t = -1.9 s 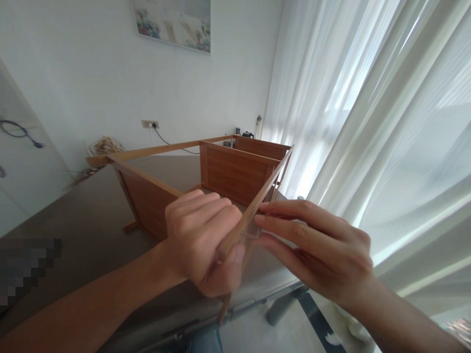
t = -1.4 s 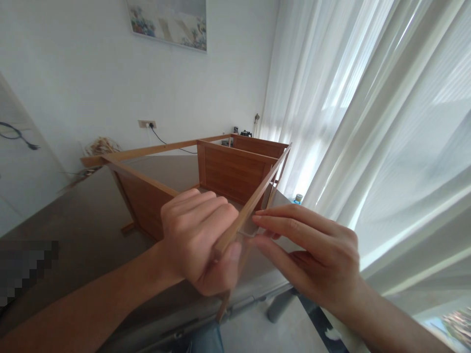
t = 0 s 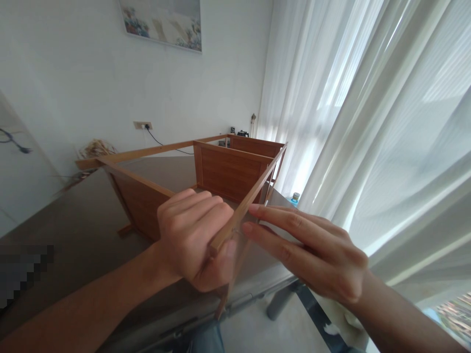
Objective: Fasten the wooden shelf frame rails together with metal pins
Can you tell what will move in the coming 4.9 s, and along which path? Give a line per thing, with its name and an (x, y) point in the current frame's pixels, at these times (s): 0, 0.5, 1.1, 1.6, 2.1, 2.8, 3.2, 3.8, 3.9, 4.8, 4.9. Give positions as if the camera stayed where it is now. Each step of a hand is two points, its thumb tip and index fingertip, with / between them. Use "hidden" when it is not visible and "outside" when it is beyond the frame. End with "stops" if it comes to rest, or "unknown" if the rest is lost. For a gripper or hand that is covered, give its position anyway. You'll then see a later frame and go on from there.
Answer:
small metal hex key: (241, 229) (238, 230) (246, 232) (254, 233) (243, 232) (241, 228) (241, 230) stops
right hand: (269, 243)/(248, 235) (264, 239)/(247, 231) (266, 243)/(248, 233) (266, 237)/(254, 231) (248, 243)/(242, 237) (268, 234)/(247, 225) (270, 243)/(250, 233) (267, 243)/(257, 247) (269, 243)/(258, 252) (262, 238)/(248, 240) (262, 238)/(245, 237)

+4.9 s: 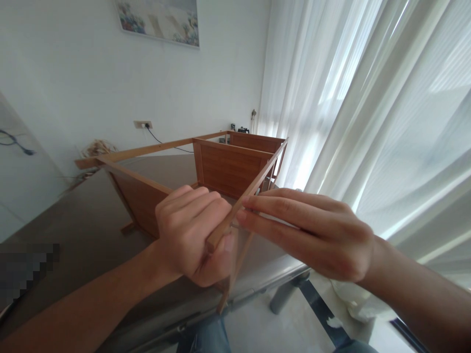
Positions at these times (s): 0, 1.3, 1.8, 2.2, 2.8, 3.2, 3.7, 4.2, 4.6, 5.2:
small metal hex key: (236, 226) (243, 228) (244, 229) (244, 229) (242, 228) (241, 229) (242, 230) (242, 227) (254, 220) (240, 229)
right hand: (261, 233)/(244, 232) (253, 227)/(250, 216) (253, 229)/(249, 213) (251, 232)/(249, 215) (253, 232)/(245, 222) (253, 229)/(248, 222) (252, 232)/(245, 224) (247, 232)/(248, 229) (258, 229)/(257, 224) (269, 241)/(254, 229)

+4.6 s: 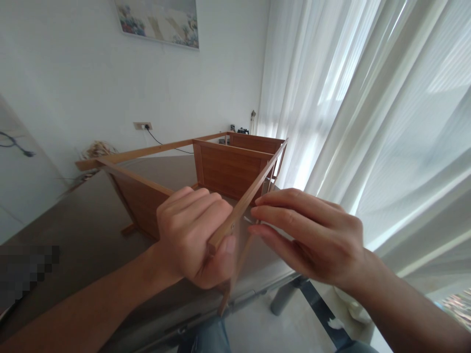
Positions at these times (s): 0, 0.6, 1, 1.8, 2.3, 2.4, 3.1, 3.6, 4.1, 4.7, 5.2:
small metal hex key: (255, 222) (241, 230) (240, 229) (239, 229) (244, 210) (244, 210) (238, 228) stops
right hand: (258, 230)/(257, 226) (270, 242)/(255, 231) (269, 240)/(252, 226) (266, 242)/(252, 231) (269, 235)/(244, 231) (268, 238)/(241, 230) (262, 233)/(246, 225) (266, 229)/(248, 220) (263, 229)/(250, 220) (267, 227)/(250, 220) (261, 228)/(247, 220)

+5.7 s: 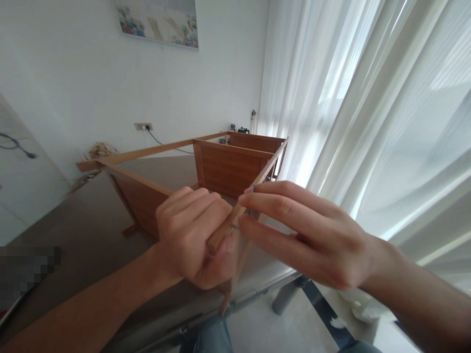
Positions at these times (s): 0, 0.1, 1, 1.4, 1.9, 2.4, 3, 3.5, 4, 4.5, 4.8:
small metal hex key: (237, 227) (236, 226) (248, 229) (239, 226) (238, 226) (252, 199) (245, 204) (238, 220) (237, 225) (237, 227) (233, 230)
wooden shelf frame: (210, 180) (210, 180) (211, 180) (213, 180) (212, 180) (210, 180) (203, 180) (197, 181) (194, 182) (198, 180) (200, 182)
left hand: (231, 232)/(228, 234) (231, 232)/(227, 234) (233, 231)/(228, 234) (233, 232)/(228, 233) (232, 233)/(229, 234) (233, 232)/(221, 240) (233, 229)/(218, 242) (235, 228)/(226, 235) stops
right hand: (254, 237)/(257, 236) (255, 236)/(259, 237) (280, 234)/(259, 234) (269, 233)/(256, 237) (260, 237)/(266, 245) (261, 250)/(253, 261) (268, 260)/(242, 265) (268, 254)/(276, 274) (270, 242)/(274, 269) (262, 238)/(260, 242) (265, 240)/(255, 243)

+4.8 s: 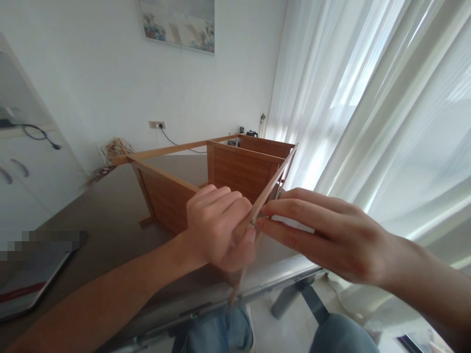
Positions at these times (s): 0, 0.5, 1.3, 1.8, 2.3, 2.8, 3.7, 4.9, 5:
wooden shelf frame: (224, 181) (226, 177) (222, 172) (222, 178) (223, 179) (227, 178) (220, 176) (242, 176) (242, 176)
right hand: (284, 233)/(273, 236) (277, 228)/(269, 228) (272, 227)/(263, 212) (267, 226)/(266, 210) (267, 226)/(265, 209) (268, 226)/(265, 210) (272, 237)/(263, 210) (265, 224)/(264, 211) (264, 224)/(264, 211)

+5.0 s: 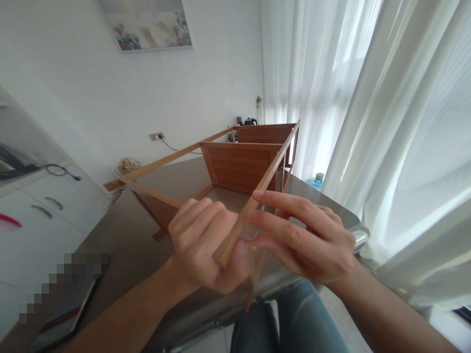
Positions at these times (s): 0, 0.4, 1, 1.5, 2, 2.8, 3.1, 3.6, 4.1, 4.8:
small metal hex key: (252, 237) (252, 237) (253, 237) (252, 239) (256, 236) (307, 310) hidden hidden hidden hidden
wooden shelf frame: (224, 181) (224, 182) (228, 182) (227, 183) (234, 181) (245, 182) (248, 183) (256, 183) stops
left hand: (240, 238)/(238, 240) (240, 238)/(238, 239) (241, 239)/(239, 238) (241, 238)/(239, 237) (239, 237)/(236, 238) (255, 306)/(243, 290) (255, 298)/(250, 297) (254, 302)/(250, 299) (253, 304)/(249, 297) (248, 307)/(245, 306)
right hand: (254, 237)/(253, 221) (256, 237)/(253, 221) (253, 240)/(253, 220) (255, 240)/(253, 220) (280, 243)/(265, 241) (318, 320)/(312, 329) (315, 324)/(307, 334) (279, 309)/(268, 307) (273, 308)/(260, 306) (277, 312)/(263, 302)

